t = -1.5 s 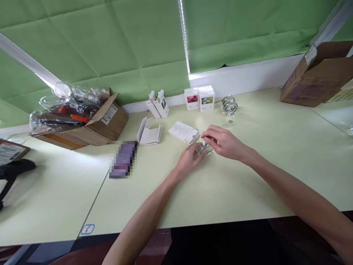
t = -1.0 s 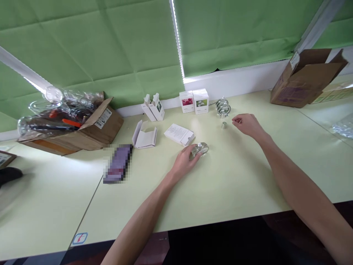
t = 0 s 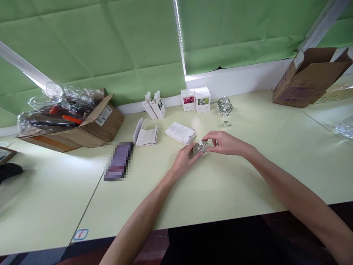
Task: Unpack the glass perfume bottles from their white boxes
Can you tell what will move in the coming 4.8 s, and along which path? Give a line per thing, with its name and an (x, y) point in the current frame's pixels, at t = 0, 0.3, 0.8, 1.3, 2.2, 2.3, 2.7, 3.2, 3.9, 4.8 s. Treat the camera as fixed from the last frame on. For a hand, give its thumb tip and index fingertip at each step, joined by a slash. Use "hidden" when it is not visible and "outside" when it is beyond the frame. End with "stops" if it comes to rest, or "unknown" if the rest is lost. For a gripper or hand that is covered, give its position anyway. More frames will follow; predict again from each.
round glass perfume bottle: (200, 148) (200, 146) (207, 121) (225, 115) stops
left hand: (202, 153)/(199, 147) (201, 153)/(197, 141) (196, 150)/(197, 144) (197, 151)/(199, 147) (196, 152)/(198, 149) (196, 152)/(198, 149) (197, 152)/(199, 150) (197, 153)/(198, 151) (197, 153)/(199, 151) (187, 149)/(185, 137)
right hand: (206, 150)/(203, 144) (204, 146)/(202, 143) (210, 121)/(209, 120) (227, 115)/(228, 113) (224, 127)/(229, 123) (222, 126)/(228, 123) (227, 124)/(229, 125) (234, 126)/(235, 127) (233, 123)/(232, 125) (211, 136)/(209, 134)

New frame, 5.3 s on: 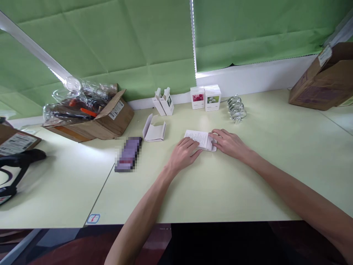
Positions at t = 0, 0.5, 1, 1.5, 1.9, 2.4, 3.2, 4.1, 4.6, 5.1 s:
white perfume box with green picture: (198, 140) (197, 141) (199, 149) (197, 148) stops
white cardboard insert: hidden hidden (206, 147) (211, 143) (231, 125) (213, 140) (217, 145) (196, 132) (162, 121) (144, 122)
left hand: (201, 150)/(201, 147) (202, 151)/(200, 145) (195, 151)/(201, 138) (189, 148)/(195, 135) (201, 161)/(197, 137) (195, 138)/(202, 139) (206, 160)/(208, 141) (189, 134)/(192, 148) (156, 125)/(160, 138) (133, 127)/(138, 137)
right hand: (214, 142)/(210, 137) (215, 141)/(207, 140) (212, 147)/(207, 148) (225, 139)/(221, 140) (250, 113)/(248, 117) (226, 125)/(224, 127) (225, 125)/(225, 126) (213, 137)/(212, 134) (213, 135)/(211, 134) (215, 135)/(213, 135)

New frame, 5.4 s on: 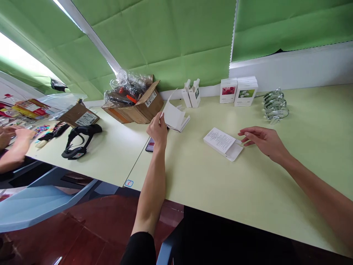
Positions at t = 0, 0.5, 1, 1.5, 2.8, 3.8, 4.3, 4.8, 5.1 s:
white perfume box with green picture: (221, 141) (221, 141) (221, 141) (221, 141) (221, 141) (227, 133) (225, 127) (208, 112) (205, 96)
white cardboard insert: (173, 114) (175, 116) (178, 116) (177, 118) (180, 120) stops
left hand: (161, 114)/(163, 116) (162, 116)/(166, 113) (167, 117)/(170, 113) (169, 120)/(166, 112) (173, 119)/(171, 115) (223, 143)/(220, 128) (225, 138)/(225, 135) (212, 129)/(208, 123) (208, 132)/(207, 131)
right hand: (243, 132)/(241, 134) (243, 132)/(241, 135) (243, 133)/(240, 134) (244, 132)/(241, 134) (243, 133)/(241, 135) (248, 126)/(240, 126) (225, 145)/(223, 136) (209, 123)/(213, 122) (201, 107)/(206, 110)

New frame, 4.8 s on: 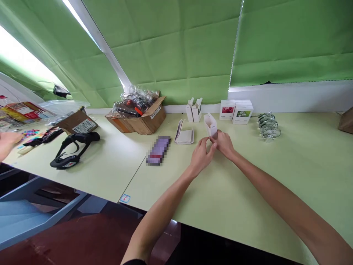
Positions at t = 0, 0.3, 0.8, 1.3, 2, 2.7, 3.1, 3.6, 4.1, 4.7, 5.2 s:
white perfume box with green picture: (211, 127) (207, 113) (205, 109) stops
white perfume box with green picture: (243, 113) (243, 113) (243, 113) (243, 113) (239, 134) (235, 165) (237, 168) (238, 171) (238, 172) (234, 165) (233, 164)
left hand: (215, 144)/(211, 138) (211, 146)/(210, 145) (212, 148)/(210, 147) (212, 150)/(211, 149) (216, 151)/(215, 146) (240, 181)/(235, 154) (238, 182)/(238, 152) (239, 182)/(243, 159) (235, 182)/(241, 160) (233, 178)/(236, 154) (236, 179)/(235, 152)
right hand: (211, 137)/(214, 137) (203, 122)/(207, 125) (207, 123)/(208, 122) (231, 109)/(252, 96) (234, 137)/(246, 117) (244, 169)/(238, 148) (245, 166)/(235, 162) (250, 174)/(244, 175) (252, 171)/(240, 169) (250, 161)/(245, 153) (247, 167)/(238, 163)

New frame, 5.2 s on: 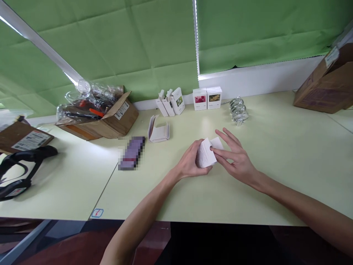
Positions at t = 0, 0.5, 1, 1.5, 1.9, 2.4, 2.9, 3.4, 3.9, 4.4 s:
white perfume box with green picture: (206, 154) (209, 158) (213, 158) (213, 159) (214, 162) (215, 162) (214, 162) (211, 158) (204, 153) (202, 151)
small clear bottle stopper: hidden hidden hidden hidden hidden hidden hidden hidden (217, 151) (227, 148)
left hand: (210, 168)/(206, 142) (215, 173)/(213, 143) (213, 170)/(215, 146) (212, 171)/(215, 148) (213, 173)/(217, 150) (212, 174)/(218, 152) (212, 174)/(217, 151) (208, 169)/(213, 147) (202, 163)/(206, 144) (200, 161)/(203, 140)
right hand: (216, 155)/(208, 152) (219, 155)/(212, 159) (224, 159)/(224, 166) (217, 164)/(221, 166) (218, 167)/(223, 168) (214, 169)/(222, 170) (214, 168)/(222, 169) (217, 163)/(226, 165) (216, 153)/(215, 154) (227, 149)/(225, 149)

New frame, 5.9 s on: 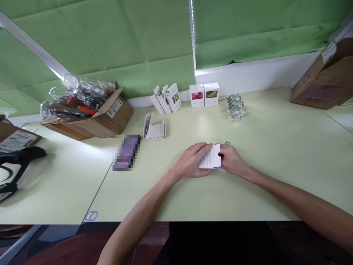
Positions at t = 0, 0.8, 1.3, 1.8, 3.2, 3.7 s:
white perfume box with green picture: (210, 158) (200, 146) (182, 132) stops
round glass perfume bottle: hidden (218, 142) (232, 132) (234, 134) (213, 153) (212, 153)
left hand: (209, 168)/(214, 146) (202, 158)/(202, 135) (187, 140)/(182, 127) (178, 133)/(156, 118) (215, 158)/(217, 150) (214, 158)/(216, 149)
right hand: (215, 158)/(215, 162) (224, 138)/(225, 140) (237, 127)/(239, 131) (239, 129)/(245, 135) (216, 148)/(215, 152) (217, 149)/(212, 151)

